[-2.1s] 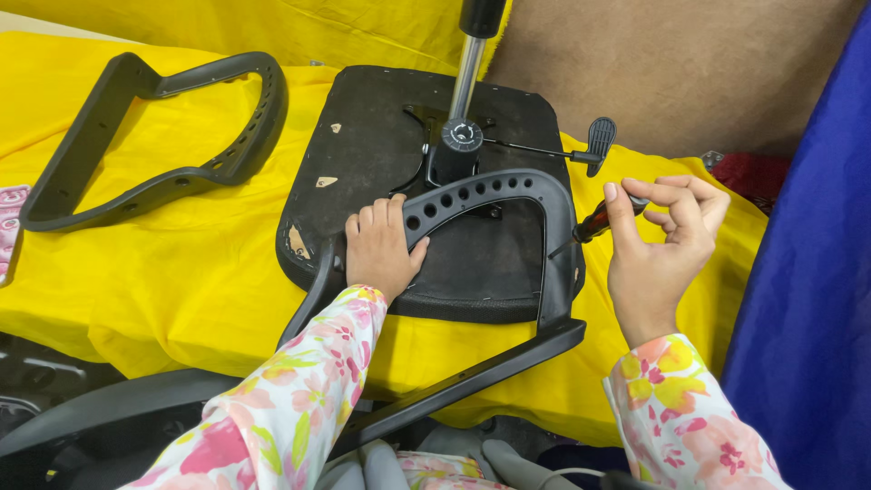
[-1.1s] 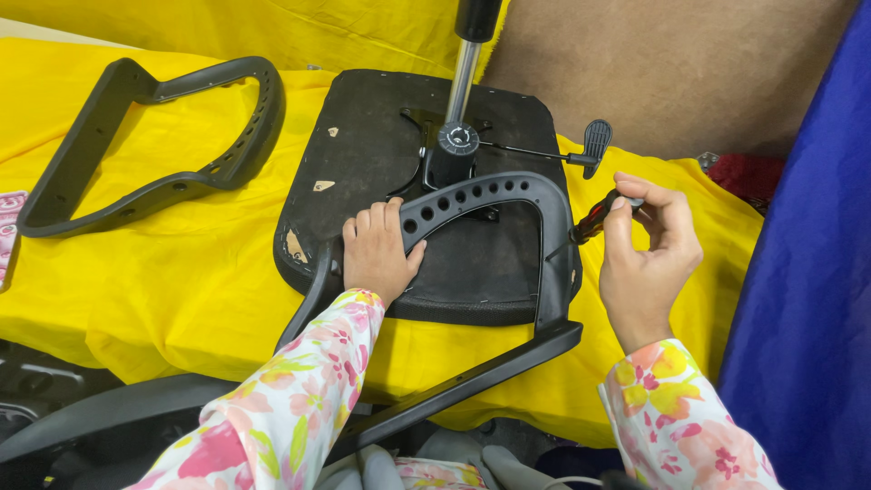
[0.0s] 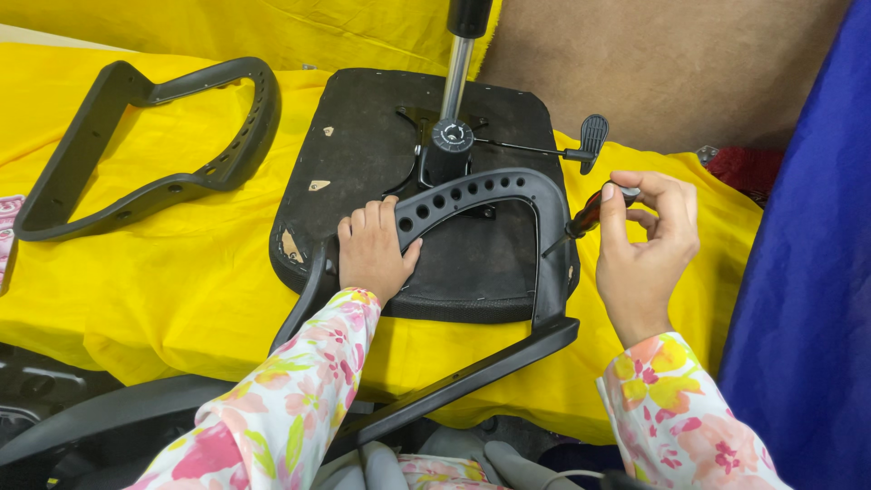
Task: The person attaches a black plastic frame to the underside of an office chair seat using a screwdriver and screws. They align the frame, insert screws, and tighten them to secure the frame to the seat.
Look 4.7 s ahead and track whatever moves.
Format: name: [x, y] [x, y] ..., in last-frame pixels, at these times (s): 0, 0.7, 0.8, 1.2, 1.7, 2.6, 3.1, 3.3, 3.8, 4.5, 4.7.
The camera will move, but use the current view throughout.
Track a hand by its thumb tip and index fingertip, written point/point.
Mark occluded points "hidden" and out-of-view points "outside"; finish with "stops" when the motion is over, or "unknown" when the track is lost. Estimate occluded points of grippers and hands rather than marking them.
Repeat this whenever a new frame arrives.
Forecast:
right hand: [611, 191]/[619, 183] [601, 192]/[610, 179] [604, 195]/[605, 181] [591, 193]/[600, 183] [591, 199]/[604, 192] [618, 193]/[622, 184] [600, 191]/[611, 184] [611, 192]/[620, 175] [598, 187]/[606, 180] [595, 185]/[605, 178] [609, 187]/[615, 175]

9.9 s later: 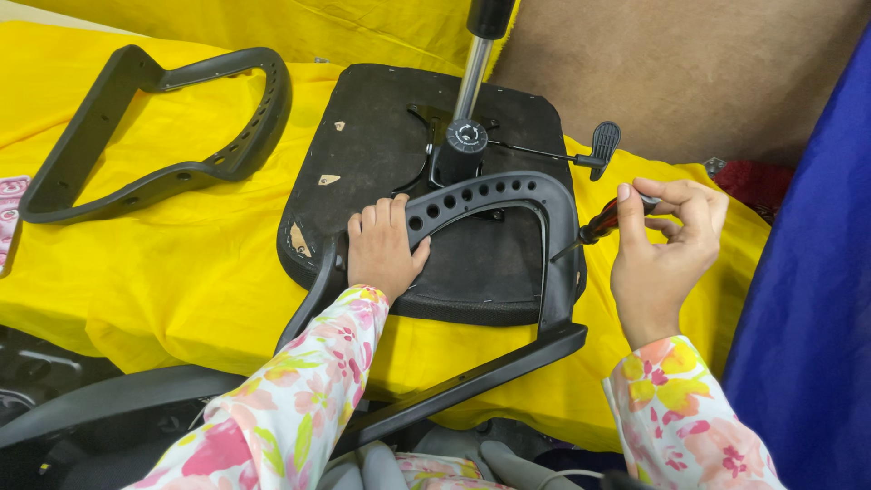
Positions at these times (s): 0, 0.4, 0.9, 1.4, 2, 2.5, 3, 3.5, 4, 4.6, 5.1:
right hand: [625, 186]/[640, 186] [620, 191]/[630, 190] [635, 188]/[643, 180] [626, 182]/[642, 195] [620, 191]/[640, 201] [616, 192]/[625, 191] [623, 188]/[630, 184] [604, 187]/[623, 191] [610, 201]/[617, 188] [614, 194]/[625, 180] [620, 192]/[623, 177]

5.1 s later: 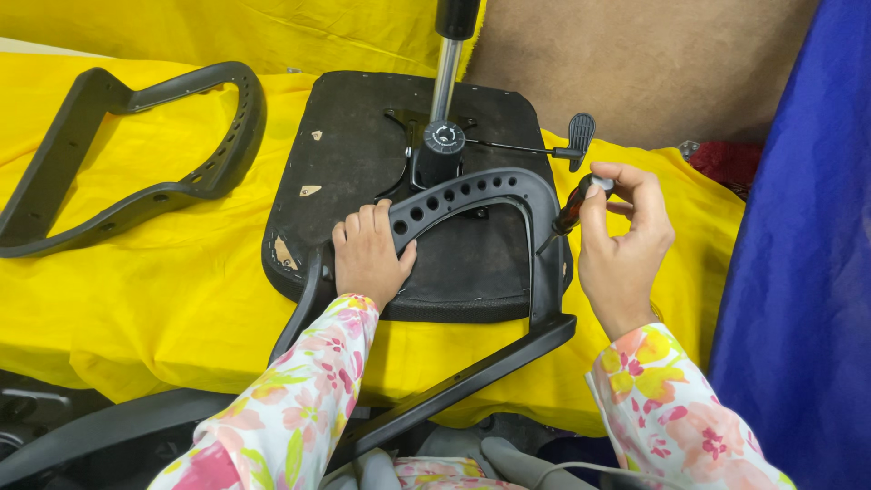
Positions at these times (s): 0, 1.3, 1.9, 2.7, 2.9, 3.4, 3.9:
right hand: [596, 186]/[598, 172] [577, 189]/[587, 176] [584, 206]/[600, 200] [603, 187]/[600, 174] [593, 191]/[597, 180] [598, 186]/[601, 177] [587, 190]/[598, 185]

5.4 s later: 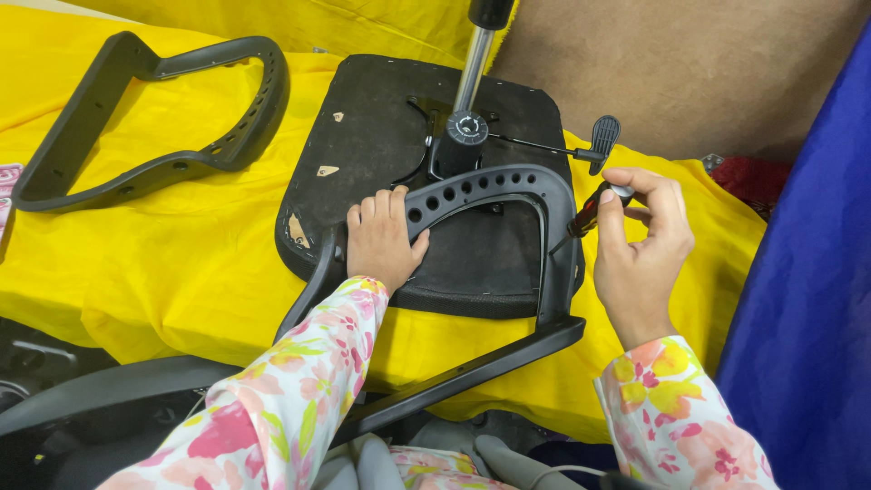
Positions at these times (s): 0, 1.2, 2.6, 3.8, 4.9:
right hand: [610, 191]/[610, 184] [617, 179]/[625, 163] [611, 202]/[629, 188] [622, 194]/[637, 185] [642, 189]/[638, 170]

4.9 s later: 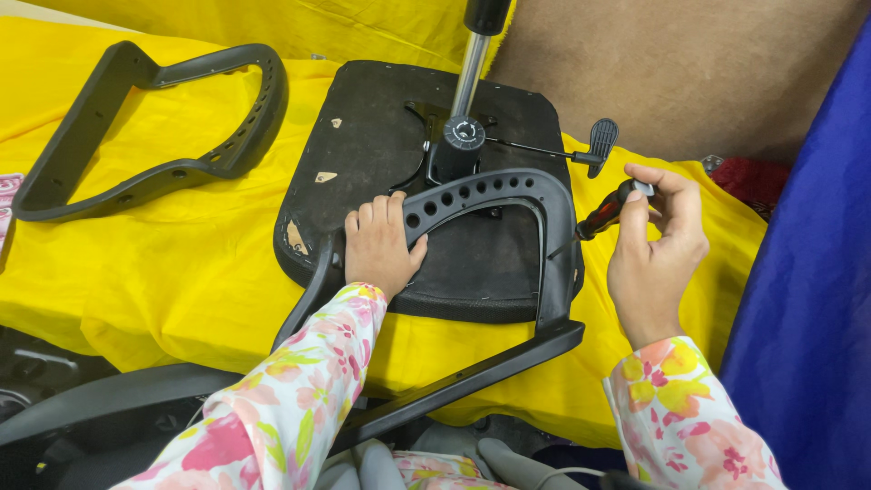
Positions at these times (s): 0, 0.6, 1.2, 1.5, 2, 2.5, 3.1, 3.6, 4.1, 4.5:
right hand: [639, 193]/[634, 174] [642, 192]/[637, 179] [630, 195]/[635, 176] [611, 202]/[627, 194] [617, 194]/[623, 180] [633, 193]/[634, 180] [622, 192]/[628, 177] [613, 189]/[628, 187] [613, 187]/[627, 185] [632, 194]/[634, 178]

